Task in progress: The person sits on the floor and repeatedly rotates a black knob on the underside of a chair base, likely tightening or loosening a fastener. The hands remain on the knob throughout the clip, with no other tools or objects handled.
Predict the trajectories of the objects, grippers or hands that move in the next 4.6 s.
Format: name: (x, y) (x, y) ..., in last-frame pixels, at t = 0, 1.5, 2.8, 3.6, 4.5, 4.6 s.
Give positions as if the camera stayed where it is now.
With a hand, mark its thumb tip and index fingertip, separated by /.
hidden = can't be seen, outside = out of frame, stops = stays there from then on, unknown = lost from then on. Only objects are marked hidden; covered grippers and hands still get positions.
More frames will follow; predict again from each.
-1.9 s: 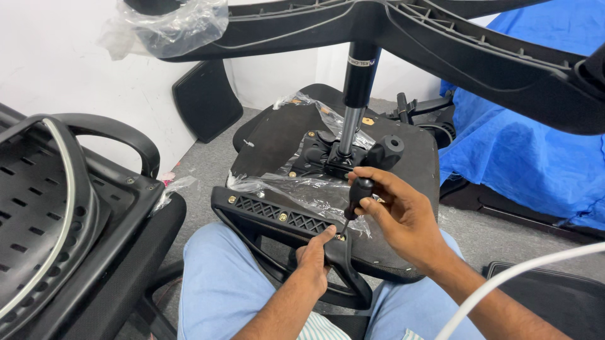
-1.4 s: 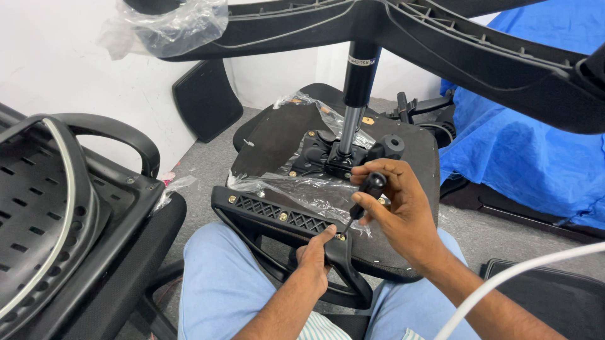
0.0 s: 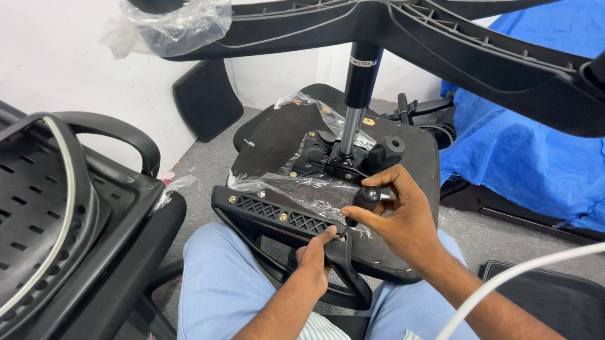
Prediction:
right hand: (349, 211)/(365, 185) (357, 210)/(353, 178) stops

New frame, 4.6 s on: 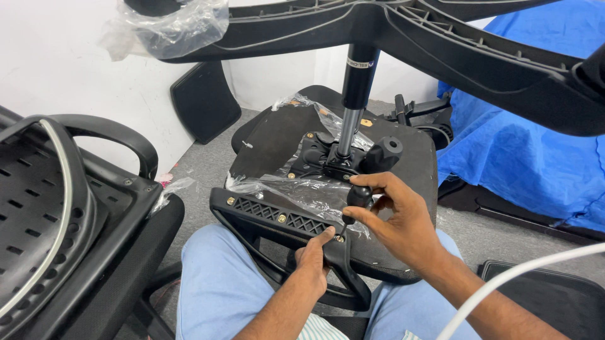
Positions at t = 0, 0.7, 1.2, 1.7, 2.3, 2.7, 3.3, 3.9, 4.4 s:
right hand: (347, 213)/(354, 181) (363, 205)/(349, 176) (351, 201)/(362, 177) (350, 211)/(356, 185) (353, 213)/(356, 187) (346, 216)/(358, 182) (359, 219)/(357, 183) (345, 216)/(360, 179) (357, 211)/(349, 178)

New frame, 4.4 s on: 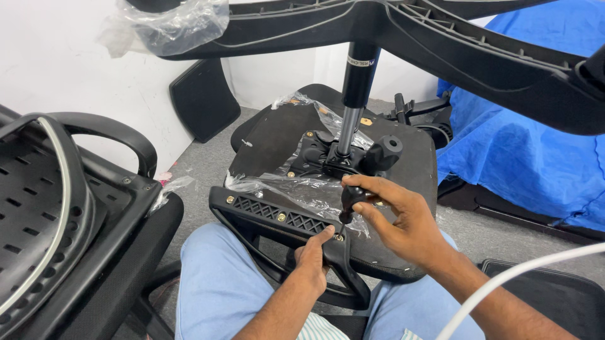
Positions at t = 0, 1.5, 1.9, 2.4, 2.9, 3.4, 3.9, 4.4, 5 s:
right hand: (356, 210)/(349, 177) (359, 217)/(345, 186) (354, 210)/(347, 179) (346, 206)/(354, 173) (352, 208)/(353, 177) (354, 211)/(350, 177) (347, 206)/(353, 173) (359, 210)/(358, 177) (362, 205)/(362, 172)

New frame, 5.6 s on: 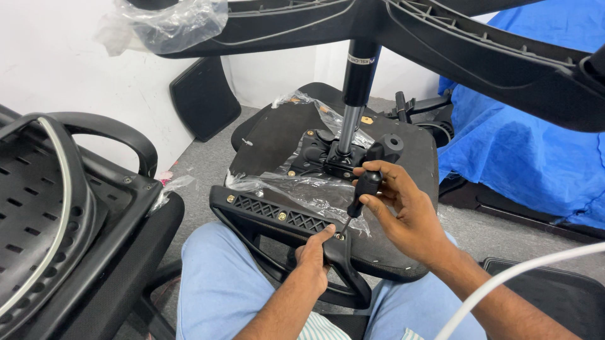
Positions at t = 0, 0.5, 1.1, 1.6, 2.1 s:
right hand: (364, 200)/(366, 165) (364, 200)/(367, 164) (355, 208)/(361, 175) (348, 210)/(365, 177) (362, 204)/(361, 167)

